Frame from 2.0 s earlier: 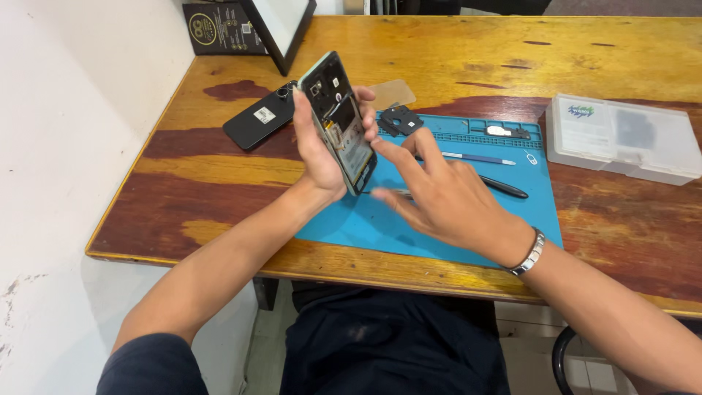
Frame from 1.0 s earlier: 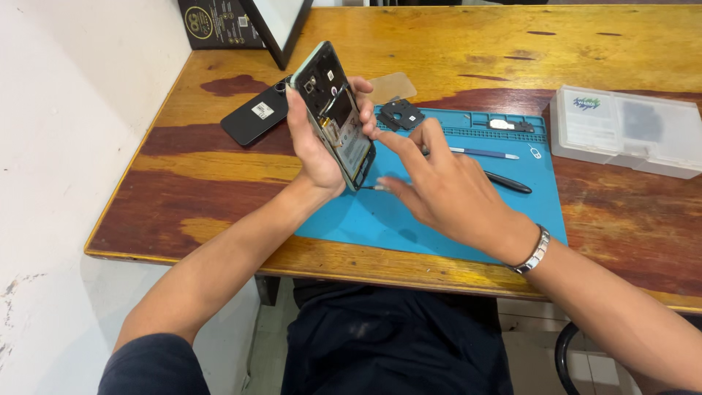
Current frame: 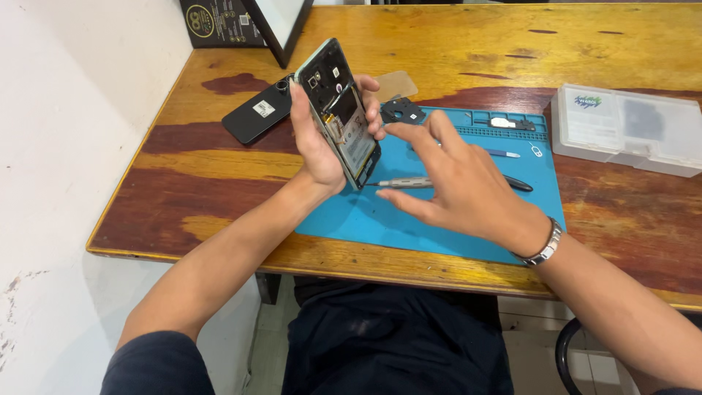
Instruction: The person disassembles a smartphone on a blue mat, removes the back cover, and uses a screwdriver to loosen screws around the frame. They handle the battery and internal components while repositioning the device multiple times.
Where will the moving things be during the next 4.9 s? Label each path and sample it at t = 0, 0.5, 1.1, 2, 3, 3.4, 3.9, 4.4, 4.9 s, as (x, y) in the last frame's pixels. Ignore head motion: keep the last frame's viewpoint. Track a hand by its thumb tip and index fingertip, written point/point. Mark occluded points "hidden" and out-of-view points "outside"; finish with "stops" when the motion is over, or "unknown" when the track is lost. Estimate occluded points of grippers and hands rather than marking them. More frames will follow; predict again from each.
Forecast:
opened smartphone with green frame: (338, 113) (362, 131) (371, 137) (372, 135) (368, 133) (370, 134) (369, 134) (362, 132) (374, 141)
silver precision screwdriver: (408, 182) (424, 157) (418, 152) (420, 158) (416, 159) (420, 159) (420, 157) (431, 143) (450, 125)
left hand: (283, 87)/(372, 88) (312, 88)/(405, 109) (333, 102)/(415, 118) (347, 118)/(412, 116) (342, 118)/(402, 115) (343, 118)/(403, 115) (342, 116)/(401, 112) (315, 89)/(406, 110) (332, 97)/(424, 125)
right hand: (387, 199)/(391, 130) (409, 157)/(417, 141) (398, 161)/(407, 139) (403, 153)/(414, 148) (392, 191)/(402, 120) (393, 182)/(404, 117) (399, 174)/(407, 106) (414, 149)/(422, 117) (434, 118)/(444, 107)

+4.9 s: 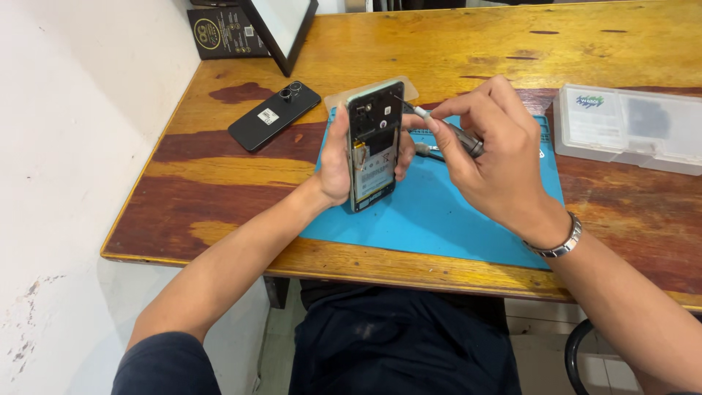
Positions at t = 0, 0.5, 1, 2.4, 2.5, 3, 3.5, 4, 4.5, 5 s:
silver precision screwdriver: (448, 128) (444, 124) (450, 123) (450, 123) (446, 123) (455, 122) stops
left hand: (331, 104)/(423, 128) (339, 120)/(426, 123) (342, 122)/(427, 124) (354, 122)/(420, 129) (352, 123)/(422, 132) (347, 116)/(421, 132) (343, 115)/(419, 132) (344, 119)/(421, 132) (344, 129)/(426, 133) (347, 133)/(422, 132)
right hand: (432, 122)/(441, 111) (445, 108)/(454, 98) (435, 132)/(468, 75) (425, 146)/(459, 80) (433, 120)/(455, 77) (440, 116)/(454, 76) (448, 110)/(463, 74) (451, 111)/(466, 77) (430, 147)/(465, 79) (432, 138)/(465, 70)

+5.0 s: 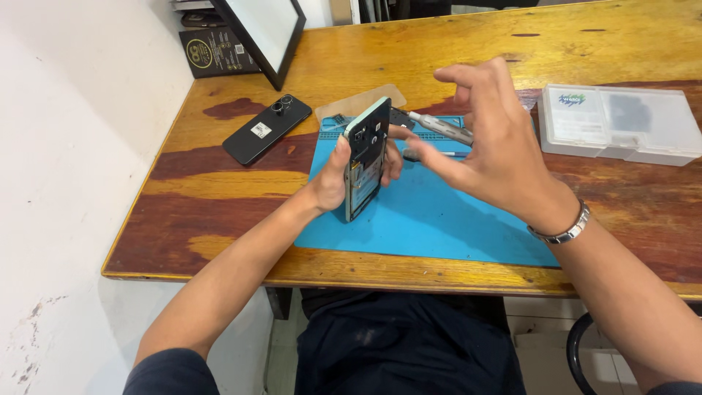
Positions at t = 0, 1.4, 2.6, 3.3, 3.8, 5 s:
silver precision screwdriver: (439, 127) (430, 123) (441, 127) (440, 126) (436, 125) (464, 104)
left hand: (333, 142)/(410, 136) (334, 144)/(412, 138) (340, 150)/(413, 137) (340, 150)/(408, 137) (337, 144)/(412, 140) (405, 208)/(392, 142)
right hand: (417, 142)/(443, 75) (426, 118)/(443, 125) (420, 132)/(439, 118) (418, 145)/(455, 114) (426, 120)/(446, 82) (442, 99)/(464, 95)

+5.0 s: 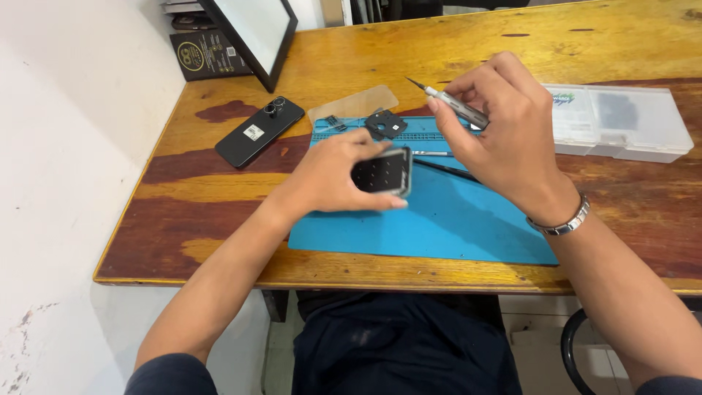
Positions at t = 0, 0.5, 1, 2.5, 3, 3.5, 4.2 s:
opened smartphone with green frame: (367, 171) (371, 175) (365, 169) (309, 127) (304, 128) (312, 136) (313, 135)
silver precision screwdriver: (455, 105) (425, 123) (431, 147) (447, 219) (454, 228) (447, 197) (475, 222)
left hand: (399, 209)/(385, 144) (400, 213)/(390, 150) (395, 207)/(380, 146) (277, 76)/(333, 93) (254, 73)/(330, 87) (274, 77)/(345, 107) (313, 92)/(345, 107)
right hand: (433, 100)/(455, 96) (427, 117)/(439, 132) (421, 148)/(443, 147) (468, 270)/(466, 243) (471, 256)/(474, 242) (454, 237)/(474, 214) (472, 245)/(485, 230)

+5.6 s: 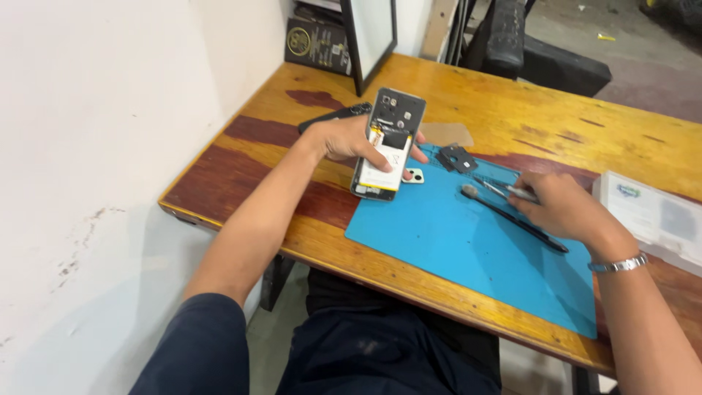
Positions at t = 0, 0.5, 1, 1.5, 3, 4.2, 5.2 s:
opened smartphone with green frame: (387, 145) (399, 143) (396, 135) (397, 134) (394, 129) (382, 131) (411, 144)
silver precision screwdriver: (520, 193) (523, 192) (490, 264) (475, 248) (406, 244) (462, 224) (470, 186)
blue-handled metal blade tool: (496, 189) (492, 191) (468, 266) (453, 248) (369, 225) (430, 221) (458, 188)
left hand: (387, 173)/(422, 142) (399, 165)/(420, 137) (396, 159)/(414, 134) (397, 159)/(416, 134) (402, 144)/(411, 133) (394, 122)/(391, 125) (412, 158)/(447, 130)
right hand: (512, 201)/(519, 194) (505, 203)/(505, 196) (479, 284)/(480, 273) (467, 266)/(463, 254) (407, 254)/(391, 231) (462, 229)/(458, 220) (461, 195)/(469, 175)

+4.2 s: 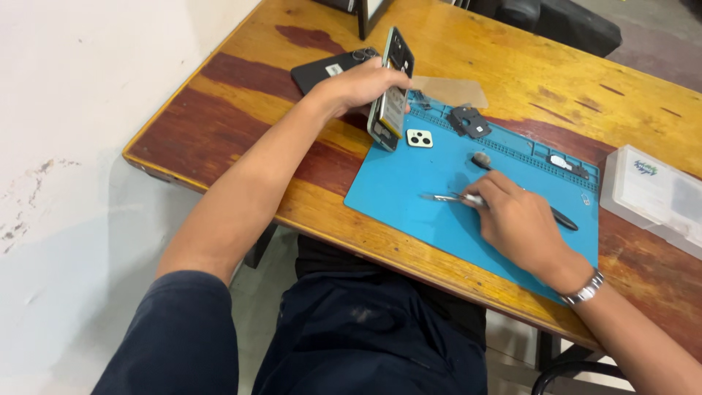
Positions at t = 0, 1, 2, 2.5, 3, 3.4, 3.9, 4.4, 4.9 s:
opened smartphone with green frame: (392, 90) (428, 107) (440, 122) (429, 117) (409, 118) (406, 119) (423, 116) (440, 115) (457, 170)
silver precision screwdriver: (474, 200) (487, 158) (475, 162) (464, 193) (463, 191) (459, 190) (457, 187) (491, 167) (526, 144)
blue-handled metal blade tool: (450, 199) (488, 163) (526, 156) stops
left hand: (407, 80)/(402, 83) (427, 124)/(469, 92) (430, 149)/(480, 107) (420, 137)/(465, 110) (404, 155)/(427, 122) (397, 153)/(421, 127) (418, 153)/(447, 129) (439, 154)/(478, 118) (458, 161)/(486, 165)
right hand: (474, 205)/(470, 195) (476, 168)/(487, 146) (448, 166)/(479, 159) (456, 201)/(450, 197) (453, 198)/(445, 185) (450, 198)/(448, 184) (447, 201)/(457, 179) (484, 174)/(494, 168) (540, 118)/(541, 137)

